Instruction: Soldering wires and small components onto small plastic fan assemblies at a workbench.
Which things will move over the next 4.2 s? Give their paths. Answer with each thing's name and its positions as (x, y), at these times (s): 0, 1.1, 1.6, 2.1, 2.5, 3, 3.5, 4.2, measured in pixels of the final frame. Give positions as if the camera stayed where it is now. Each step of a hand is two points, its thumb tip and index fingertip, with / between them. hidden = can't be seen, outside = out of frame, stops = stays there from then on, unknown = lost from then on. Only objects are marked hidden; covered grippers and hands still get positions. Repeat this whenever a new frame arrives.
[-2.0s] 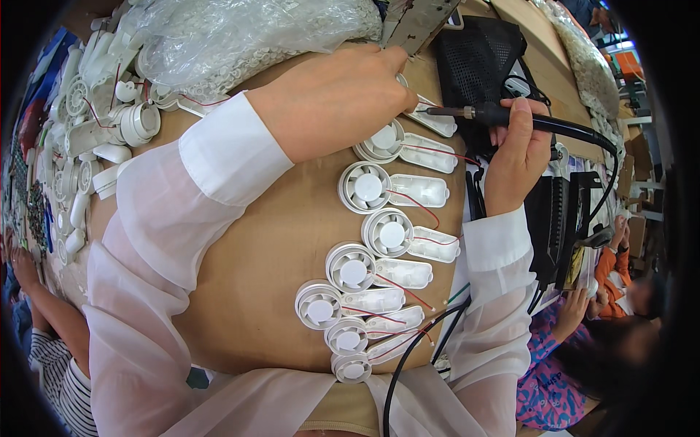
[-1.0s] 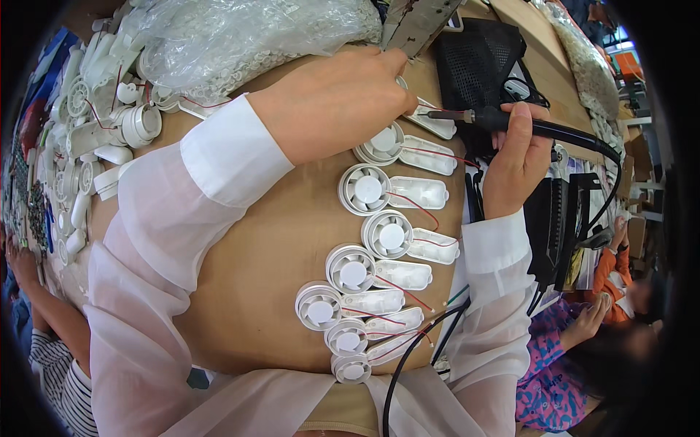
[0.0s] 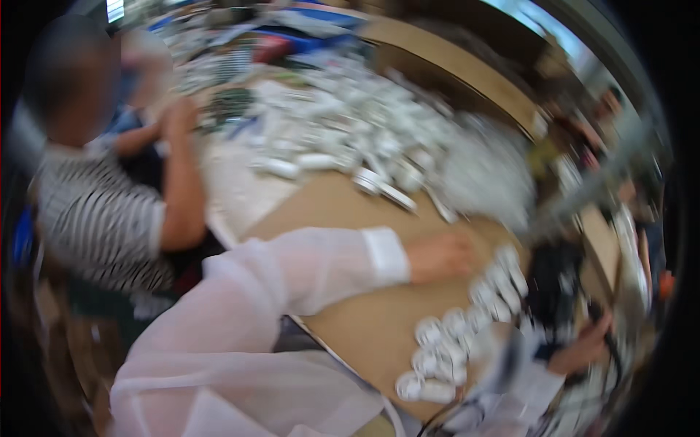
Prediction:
black soldering iron: (597, 317) (576, 348) stops
white mini fan housing: (489, 299) (489, 299) (489, 299) (489, 299) (489, 299) (489, 299) (485, 289) (467, 316)
white mini fan housing: (481, 327) (481, 327) (481, 327) (481, 327) (481, 327) (481, 327) (481, 309) (461, 343)
white mini fan housing: (462, 331) (462, 331) (462, 331) (462, 331) (462, 331) (444, 309) (443, 315) hidden
white mini fan housing: (439, 341) (439, 341) (439, 341) (439, 341) (439, 341) (422, 304) (424, 321) hidden
white mini fan housing: (437, 367) (437, 367) (437, 367) (437, 367) (437, 367) (416, 333) (410, 344) hidden
white mini fan housing: (422, 389) (422, 389) (410, 370) (407, 383) (391, 379) (445, 279) (477, 311) (453, 341)
left hand: (463, 275)/(474, 269) (408, 378)/(438, 369) (415, 367)/(441, 348) (419, 360)/(429, 356) (402, 362)/(408, 363) (445, 288)/(467, 284) (473, 309)/(489, 301) (445, 345)/(468, 346)
right hand: (596, 324)/(604, 312) (545, 382)/(547, 381) (435, 369)/(452, 333) (438, 365)/(451, 330) (445, 350)/(452, 320) (446, 335)/(447, 324) (448, 340)/(451, 330) unknown

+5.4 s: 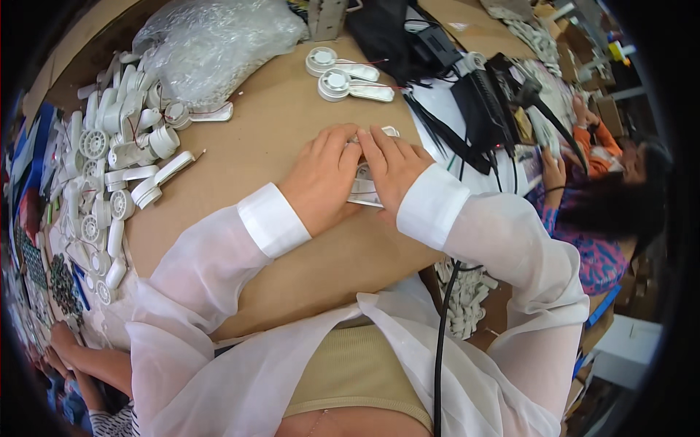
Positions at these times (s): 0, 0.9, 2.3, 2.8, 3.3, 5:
white mini fan housing: (338, 66) (348, 73) (308, 170) (312, 175) (311, 177) hidden
white mini fan housing: (352, 87) (359, 95) (334, 142) (338, 146) (315, 135) hidden
white mini fan housing: (377, 137) (372, 158) (358, 84) (366, 99) (290, 104) hidden
white mini fan housing: (364, 175) (444, 214) (408, 163) (413, 170) (378, 185) hidden
white mini fan housing: (364, 194) (374, 198) (382, 49) (393, 61) (320, 75) hidden
left hand: (360, 197)/(372, 149) (360, 95)/(369, 66) (336, 138)/(347, 110) (342, 157)/(362, 120) (336, 168)/(344, 150) (352, 157)/(360, 145)
right hand: (382, 187)/(370, 133) (403, 161)/(403, 149) (345, 124)/(338, 123) (343, 129)/(329, 107) (301, 144)/(297, 121) (531, 366)/(540, 364)

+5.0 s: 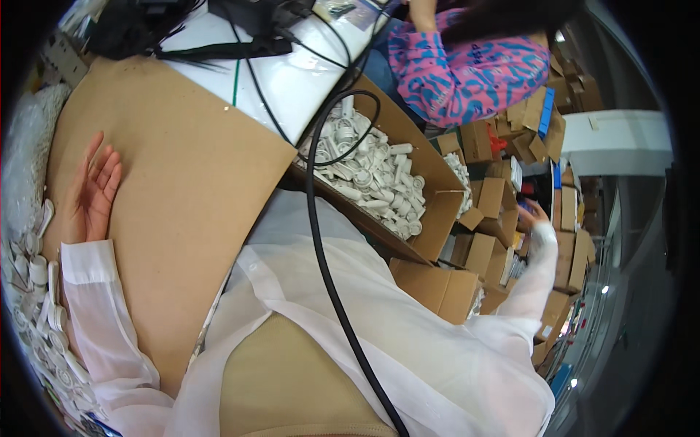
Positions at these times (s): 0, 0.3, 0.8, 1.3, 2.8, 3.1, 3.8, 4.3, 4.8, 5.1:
white mini fan housing: hidden hidden hidden hidden (81, 185) (120, 190) stops
white mini fan housing: hidden hidden hidden hidden (29, 143) (29, 143) (40, 144) (20, 145) (53, 140) (59, 168)
white mini fan housing: hidden hidden hidden hidden (118, 137) (113, 44) (115, 36) (114, 37) (109, 42) (110, 95)
left hand: (84, 160)/(103, 134) (90, 131)/(108, 112) (94, 126)/(103, 111) (97, 135)/(105, 118) (38, 206)/(26, 183) (63, 190)/(34, 170) (78, 123)/(73, 91) (29, 155)/(30, 138) (53, 166)/(47, 153) (59, 223)/(40, 202)
right hand: (514, 216)/(524, 208) (386, 185)/(376, 147) (373, 169)/(362, 139) (385, 181)/(374, 155) (71, 164)/(59, 141) (62, 93)/(66, 84) (70, 59)/(73, 63) (75, 56)/(77, 57) (67, 72)/(67, 68) (75, 116)/(64, 116)

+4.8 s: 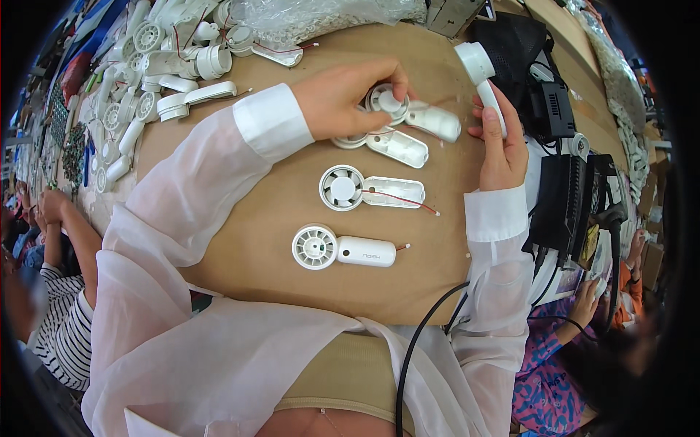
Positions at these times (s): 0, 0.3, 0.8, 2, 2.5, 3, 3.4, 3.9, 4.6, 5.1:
white mini fan housing: (339, 249) (339, 249) (340, 291) (378, 261) (372, 266) stops
white mini fan housing: (366, 190) (366, 190) (366, 190) (390, 223) stops
white mini fan housing: (374, 139) (374, 139) (374, 139) (400, 187) stops
white mini fan housing: (411, 111) (389, 148) (389, 148) (412, 151) stops
white mini fan housing: (482, 84) (432, 110) (423, 110) (407, 109) stops
black tweezers: hidden hidden hidden (503, 167) (505, 183) (522, 182) (604, 141) (567, 133) (547, 148) (529, 141)
left hand: (379, 118)/(391, 102) (342, 197)/(357, 155) (333, 306)/(343, 270) (372, 291)/(409, 263) (361, 298)/(402, 274) outside outside outside outside (243, 125)/(227, 150)
right hand: (489, 109)/(483, 89) (439, 134)/(435, 112) (423, 144)/(418, 125) (419, 155)/(427, 117) (511, 214)/(515, 199) (530, 220)/(539, 195) (600, 148)/(599, 127) (566, 134)/(559, 121) (545, 148)/(539, 134) (521, 142)/(515, 119)

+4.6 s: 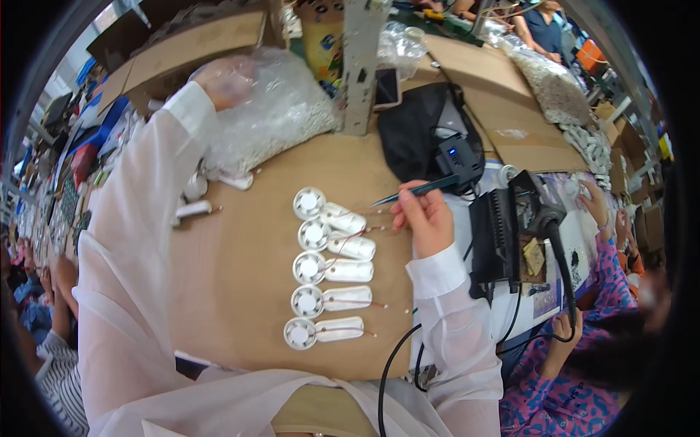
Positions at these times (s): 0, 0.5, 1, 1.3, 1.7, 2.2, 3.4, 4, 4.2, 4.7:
black tweezers: (416, 191) (371, 197) (299, 243) (289, 258) (290, 273) (295, 266) (292, 271) (293, 275) (301, 277) (352, 335)
handful of small white plastic buttons: hidden (197, 252) (233, 266) (233, 266) (232, 269) (232, 267) hidden (236, 270) (237, 269) hidden
small white plastic button: hidden hidden hidden (241, 266) (240, 269) (242, 265) (245, 262) (246, 264) (251, 265) (302, 326)
left hand: (248, 61)/(260, 71) (204, 227)/(196, 241) (231, 247)/(248, 250) (227, 242)/(256, 246) (228, 243)/(258, 252) (225, 238)/(254, 245) unknown
right hand: (403, 193)/(400, 185) (359, 200)/(358, 185) (285, 251)/(282, 236) (269, 267)/(265, 251) (266, 282)/(259, 274) (269, 274)/(261, 267) (270, 272)/(262, 266) (270, 276)/(262, 272) (277, 279)/(270, 275) (324, 338)/(322, 335)

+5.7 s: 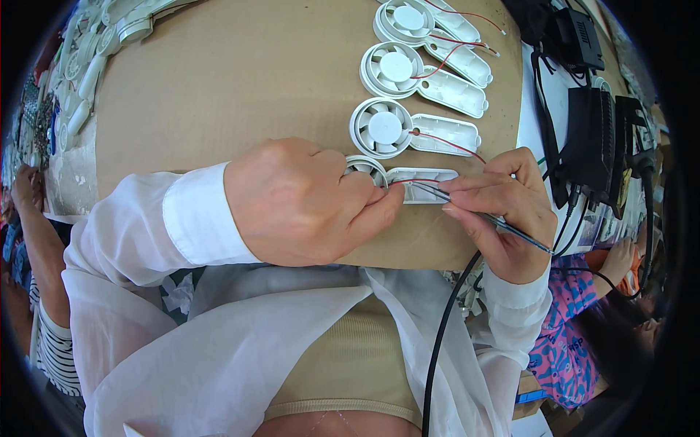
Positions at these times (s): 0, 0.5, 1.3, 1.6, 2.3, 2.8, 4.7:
white mini fan housing: (389, 184) (390, 180) (387, 179) (387, 177) (384, 173) (381, 170) (373, 141)
black tweezers: (481, 214) (474, 205) (473, 203) (484, 208) (469, 208) (463, 207) (469, 50)
left hand: (352, 188)/(386, 181) (351, 183)/(386, 173) (350, 189)/(384, 177) (350, 188)/(384, 176) (344, 182)/(377, 170) (346, 177)/(374, 168) outside/(387, 18)
right hand: (451, 216)/(457, 206) (442, 208)/(445, 198) (441, 206)/(446, 194) (447, 214)/(461, 203) (439, 204)/(451, 195) (427, 202)/(431, 193) (430, 70)/(437, 42)

